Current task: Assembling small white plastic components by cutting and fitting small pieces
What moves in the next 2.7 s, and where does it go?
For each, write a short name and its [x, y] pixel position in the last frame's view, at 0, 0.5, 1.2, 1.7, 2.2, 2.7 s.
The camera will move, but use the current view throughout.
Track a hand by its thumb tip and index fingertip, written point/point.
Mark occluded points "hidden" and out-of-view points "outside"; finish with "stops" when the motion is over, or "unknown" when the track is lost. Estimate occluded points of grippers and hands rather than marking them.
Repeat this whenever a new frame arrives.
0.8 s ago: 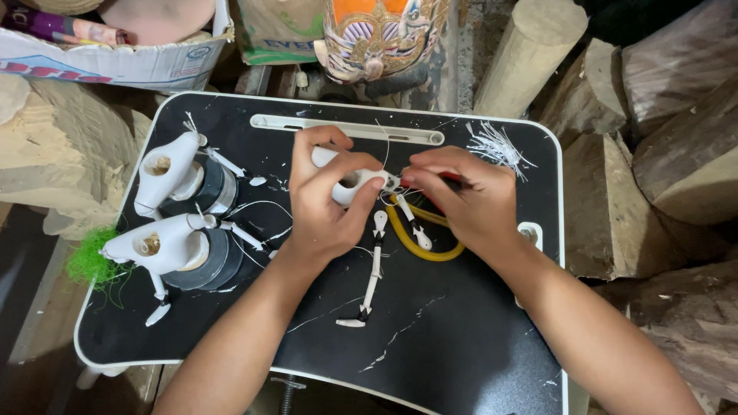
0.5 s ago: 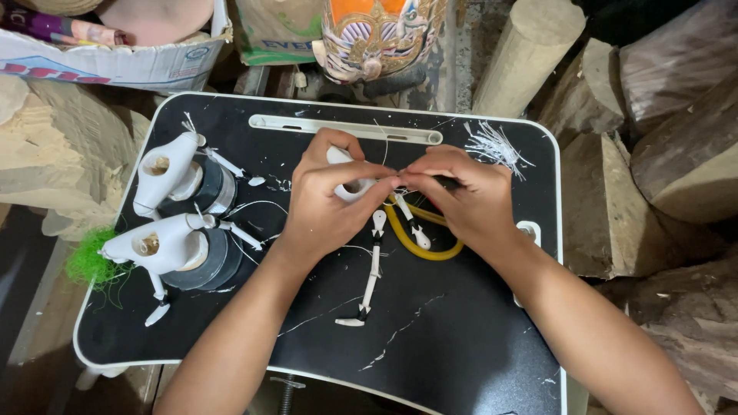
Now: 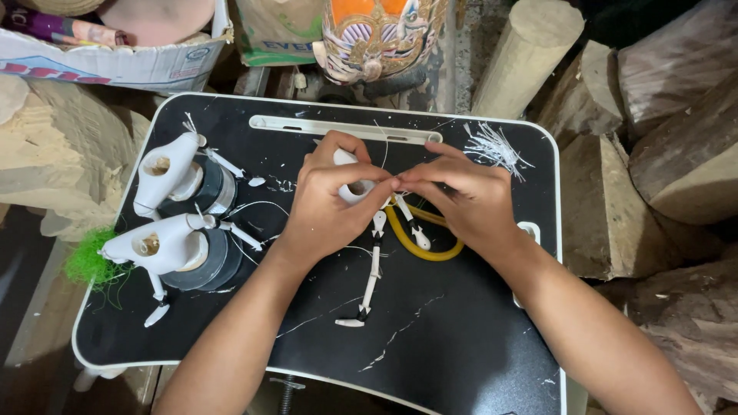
left hand: [398, 182]/[392, 183] [394, 178]/[390, 182] [397, 183]/[393, 177] [393, 182]/[391, 179] [392, 184]/[392, 184] [380, 174]/[386, 158]

